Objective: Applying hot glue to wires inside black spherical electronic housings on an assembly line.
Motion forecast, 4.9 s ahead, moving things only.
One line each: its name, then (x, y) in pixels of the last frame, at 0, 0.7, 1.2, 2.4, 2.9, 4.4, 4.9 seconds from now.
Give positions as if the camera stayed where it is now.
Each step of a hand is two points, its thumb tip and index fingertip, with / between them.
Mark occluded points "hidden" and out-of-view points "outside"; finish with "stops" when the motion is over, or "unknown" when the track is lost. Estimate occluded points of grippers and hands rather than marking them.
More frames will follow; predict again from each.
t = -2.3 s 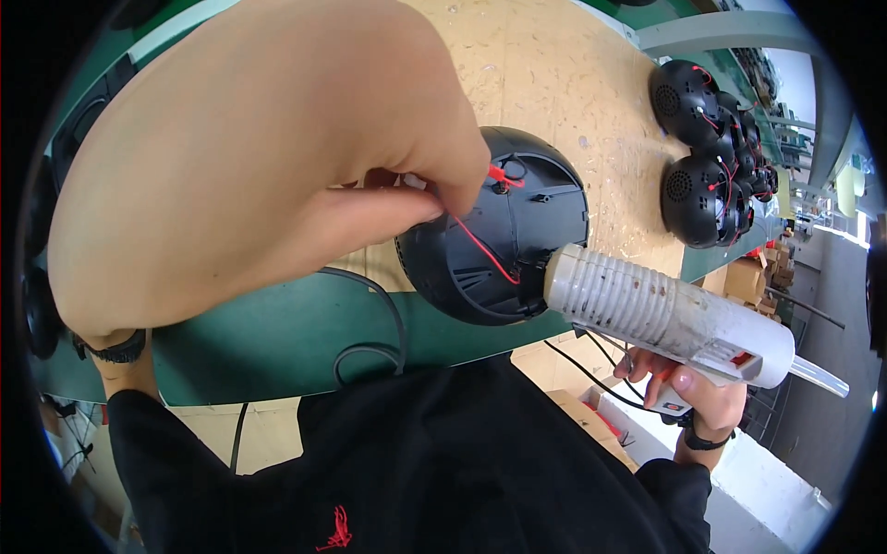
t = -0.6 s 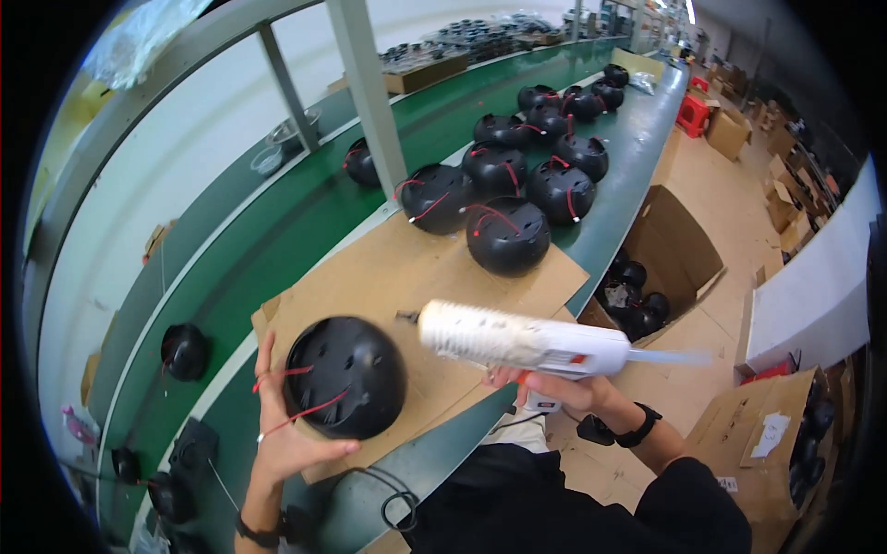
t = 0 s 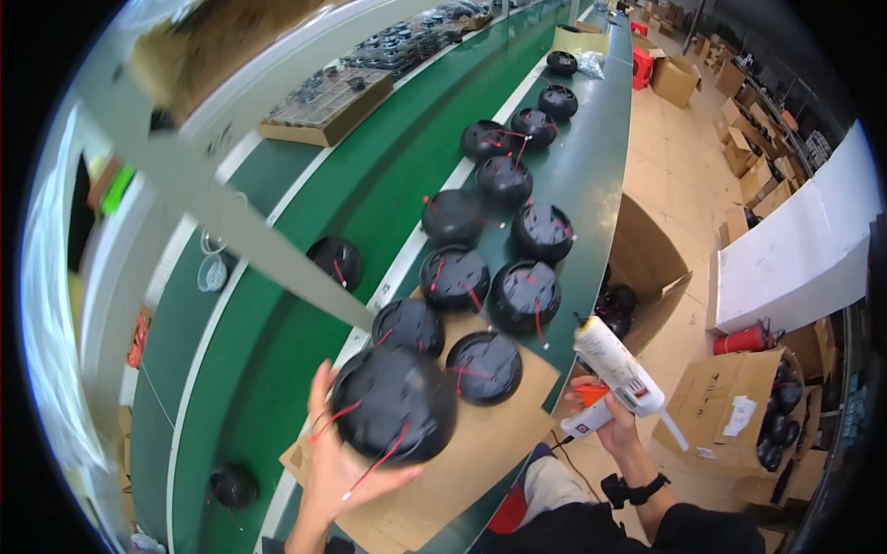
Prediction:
white hot glue gun: (617, 368) (698, 345) (695, 375) (464, 501) (464, 503) (467, 497) (476, 503)
black round housing with wires: (394, 404) (568, 168) (560, 173) hidden hidden hidden hidden
black round housing with wires: (334, 263) (334, 263) (354, 244) (396, 486) stops
left hand: (423, 474)/(321, 361) (573, 201)/(546, 163) (358, 275)/(331, 216) (377, 520)/(371, 515) (360, 491)/(357, 486) (377, 522)/(360, 512) (359, 501)/(352, 493)
right hand: (606, 394)/(587, 381) (688, 372)/(678, 365) (679, 395)/(670, 390) (466, 517)/(459, 506) (467, 517)/(459, 507) (477, 524)/(463, 509) (484, 523)/(472, 512)

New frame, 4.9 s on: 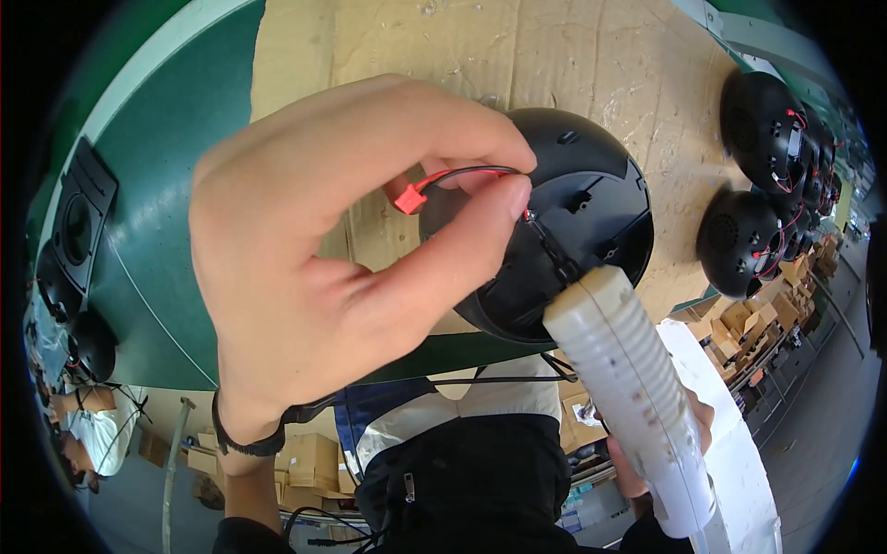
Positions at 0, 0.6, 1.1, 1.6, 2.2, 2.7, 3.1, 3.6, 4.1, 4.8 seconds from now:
white hot glue gun: (633, 395) (642, 386) (716, 402) (719, 407) (719, 400) (707, 416) (714, 406) (702, 410) (650, 419) (644, 420)
left hand: (465, 195)/(498, 161) (437, 258)/(443, 235) (569, 379)/(606, 370) (556, 418)/(578, 397) (526, 432)/(551, 416) (481, 262)/(573, 237) (449, 296)/(517, 271) (484, 426)/(498, 429) (463, 239)/(497, 206) (461, 210)/(469, 162)
right hand: (599, 421)/(618, 403) (601, 418)/(623, 386) (673, 446)/(728, 382) (692, 453)/(754, 397) (678, 444)/(749, 402) (653, 461)/(730, 399) (669, 463)/(732, 400) (671, 469)/(713, 402) (614, 440)/(644, 400) (592, 439)/(599, 410)

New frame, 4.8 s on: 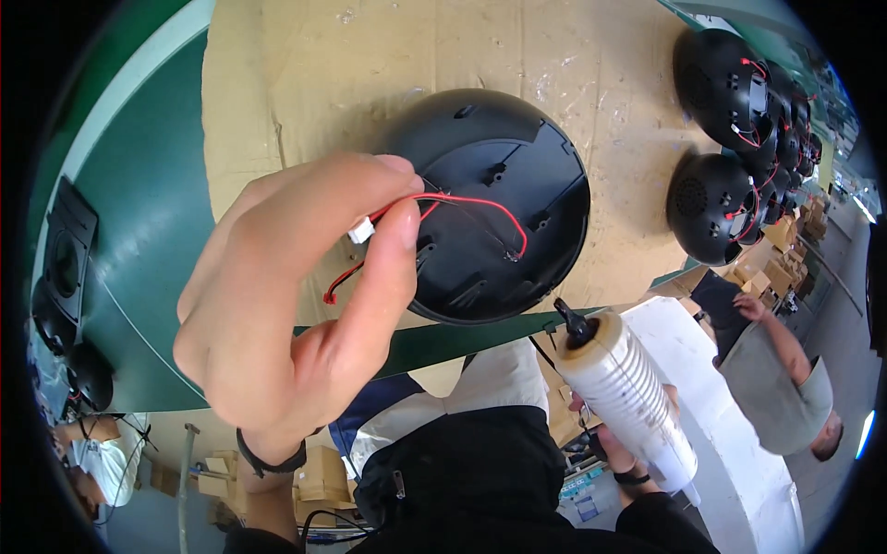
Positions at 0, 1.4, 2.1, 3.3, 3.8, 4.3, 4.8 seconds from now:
white hot glue gun: (628, 399) (635, 360) (655, 353) (552, 383) (554, 379) stops
black round housing with wires: hidden hidden (417, 230) (375, 288) stops
right hand: (575, 423)/(579, 392) (604, 381)/(612, 356) (619, 396)/(604, 357) (525, 396)/(538, 380) stops

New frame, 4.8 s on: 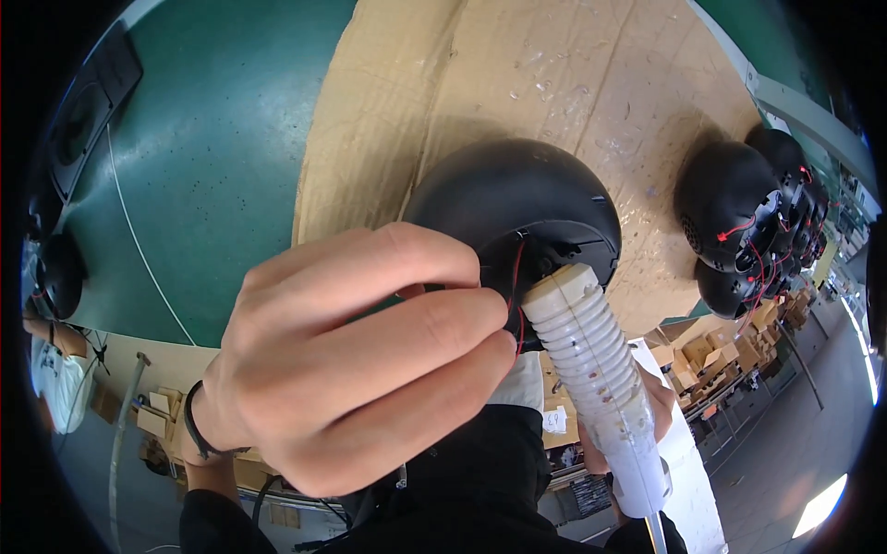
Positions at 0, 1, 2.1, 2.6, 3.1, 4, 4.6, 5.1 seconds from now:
white hot glue gun: (600, 385) (588, 391) (634, 436) (632, 439) (631, 443) (586, 415) (609, 378) (643, 376)
black round housing with wires: (513, 242) (513, 242) (513, 242) (513, 242) (513, 242) (513, 242) (497, 211) (710, 76)
left hand: (459, 347)/(487, 332) (459, 203)/(494, 185) (470, 401)/(488, 370) (458, 380)/(473, 350) (471, 330)/(504, 300) (434, 347)/(448, 336) (421, 193)/(415, 87) unknown
right hand: (565, 393)/(582, 380) (561, 411)/(577, 388) (601, 451)/(623, 439) (601, 448)/(619, 437) (596, 451)/(616, 439) (565, 422)/(573, 411) (572, 401)/(587, 375) (609, 392)/(618, 370)

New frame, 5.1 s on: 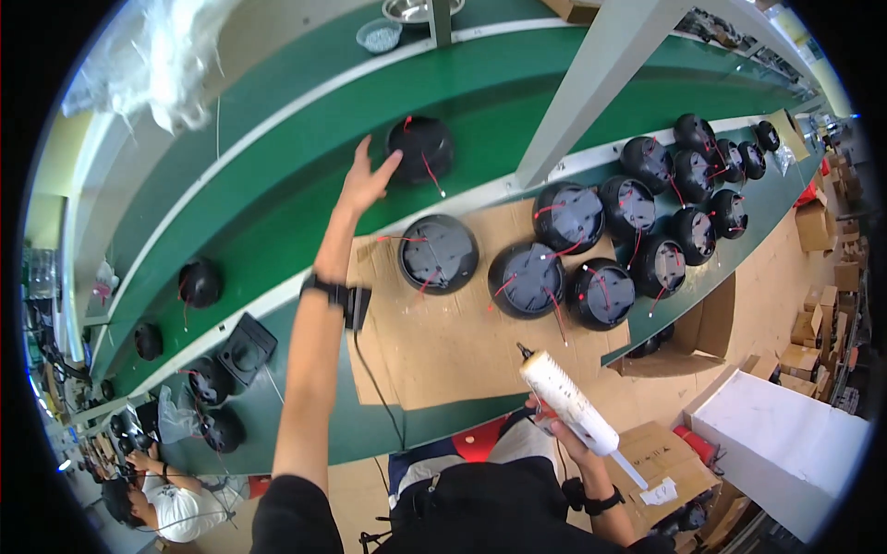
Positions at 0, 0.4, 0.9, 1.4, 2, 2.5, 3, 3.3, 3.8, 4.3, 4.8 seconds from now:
white hot glue gun: (568, 403) (555, 396) (525, 398) (489, 417) (485, 416) (486, 416) (485, 417) (488, 421) (496, 420) (522, 431) (513, 434)
black round housing with wires: (420, 148) (352, 214) (409, 375) (400, 375) stops
left hand: (400, 154)/(364, 138) (321, 230)/(315, 196) (398, 410)/(375, 369) (390, 343)/(395, 340) (384, 337)/(392, 336) (376, 398)/(379, 387) (386, 412)/(388, 401) (369, 374)/(370, 362) (371, 358)/(373, 349) (383, 412)/(365, 402) (424, 429)/(410, 415)
right hand: (543, 423)/(539, 407) (534, 422)/(531, 406) (515, 428)/(511, 417) (481, 431)/(487, 417) (478, 431)/(477, 417) (474, 431)/(476, 417) (474, 428)/(477, 413) (479, 431)/(482, 416) (485, 435)/(487, 423) (503, 452)/(509, 438) (495, 458)/(512, 440)

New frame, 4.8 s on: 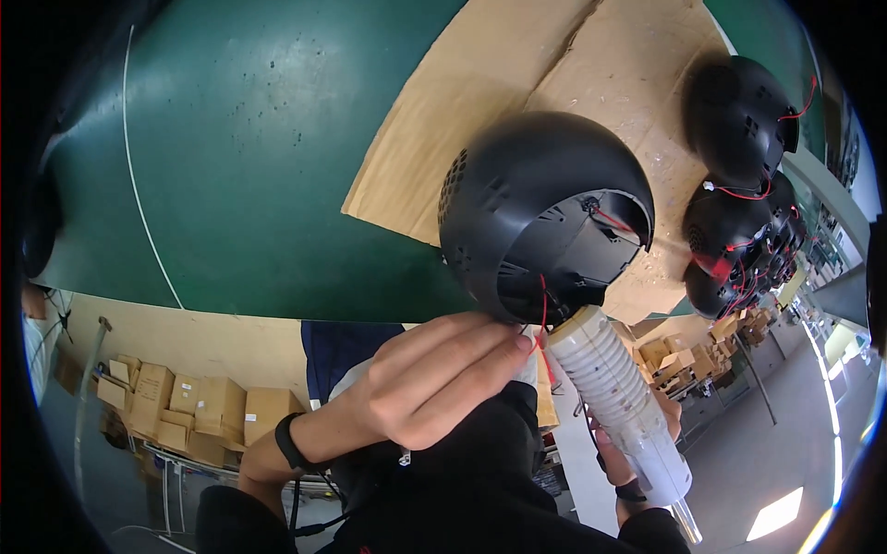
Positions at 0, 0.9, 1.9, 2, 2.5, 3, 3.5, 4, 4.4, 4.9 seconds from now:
white hot glue gun: (619, 402) (630, 416) (626, 419) (621, 422) (598, 430) (581, 403) (573, 397) (600, 410) (635, 396) (646, 394)
black round housing with wires: (546, 219) (546, 219) (546, 219) (546, 219) (546, 219) (546, 219) (546, 219) (546, 219) (548, 202) (660, 59)
left hand: (502, 346)/(523, 330) (496, 370)/(507, 344) (503, 283)/(540, 249) (498, 288)/(531, 258) (496, 264)/(506, 233) (487, 255)/(504, 227) (488, 223)/(499, 209) (487, 172)/(469, 109) (481, 172)/(498, 60) unknown
right hand: (579, 423)/(596, 396) (603, 446)/(623, 422) (597, 426)/(618, 411) (594, 424)/(615, 410) (569, 425)/(587, 416) (554, 397)/(570, 383) (552, 390)/(568, 374) (564, 426)/(577, 405) (603, 424)/(608, 395) (616, 412)/(626, 397)

